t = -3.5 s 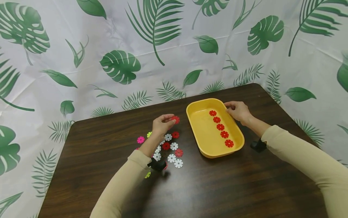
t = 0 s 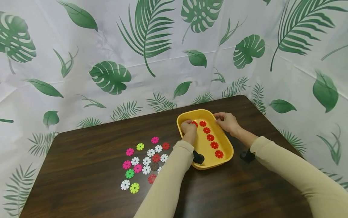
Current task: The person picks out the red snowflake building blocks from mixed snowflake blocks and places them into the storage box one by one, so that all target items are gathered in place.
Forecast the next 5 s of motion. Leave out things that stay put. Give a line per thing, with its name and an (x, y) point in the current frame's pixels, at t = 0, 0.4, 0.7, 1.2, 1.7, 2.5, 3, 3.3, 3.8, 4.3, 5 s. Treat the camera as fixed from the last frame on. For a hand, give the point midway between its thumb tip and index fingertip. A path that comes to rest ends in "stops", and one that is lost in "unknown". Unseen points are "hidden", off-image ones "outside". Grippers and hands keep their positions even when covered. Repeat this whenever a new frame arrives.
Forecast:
left hand: (194, 122) (194, 120) (195, 121) (195, 120) (200, 114) (189, 116) (171, 130) (165, 139) (157, 159) (155, 171) (156, 174)

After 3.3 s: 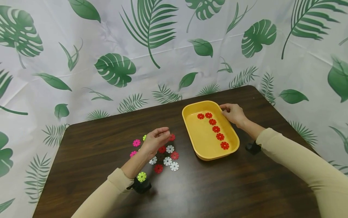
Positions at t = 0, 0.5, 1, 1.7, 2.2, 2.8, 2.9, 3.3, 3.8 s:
left hand: (170, 132) (163, 151) (161, 162) (162, 166) (163, 167) stops

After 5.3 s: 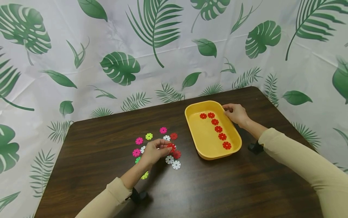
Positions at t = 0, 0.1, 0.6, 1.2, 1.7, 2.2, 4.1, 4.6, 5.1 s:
red snowflake block: (171, 148) (174, 143) (195, 123) (208, 117) (209, 117) (209, 119) (206, 122) stops
left hand: (173, 147) (176, 142) (196, 122) (211, 116) (212, 117) (210, 119) (206, 121) (204, 123) unknown

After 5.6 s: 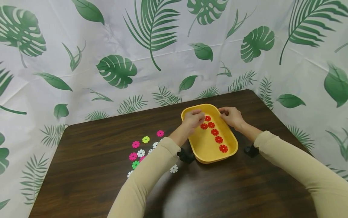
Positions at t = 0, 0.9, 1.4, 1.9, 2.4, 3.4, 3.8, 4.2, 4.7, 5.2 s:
left hand: (205, 112) (179, 124) (166, 140) (164, 146) (163, 148) stops

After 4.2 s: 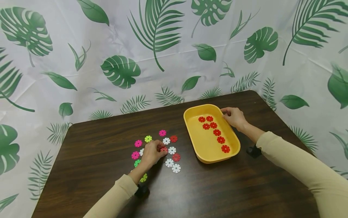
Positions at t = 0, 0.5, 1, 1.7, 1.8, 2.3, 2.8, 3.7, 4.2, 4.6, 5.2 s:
red snowflake block: (164, 150) (163, 150) (162, 149) (174, 138) (178, 137) (203, 130) (211, 128) (209, 134) stops
left hand: (168, 150) (167, 150) (166, 149) (177, 138) (181, 136) (205, 129) (214, 129) (211, 133) (210, 133) (208, 133) (211, 127)

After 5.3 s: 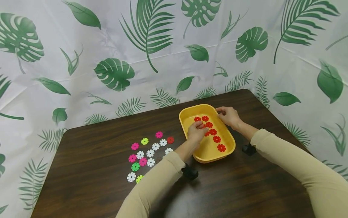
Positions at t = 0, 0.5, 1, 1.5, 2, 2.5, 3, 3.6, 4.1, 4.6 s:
left hand: (207, 125) (203, 125) (182, 126) (172, 135) (170, 136) (171, 137) stops

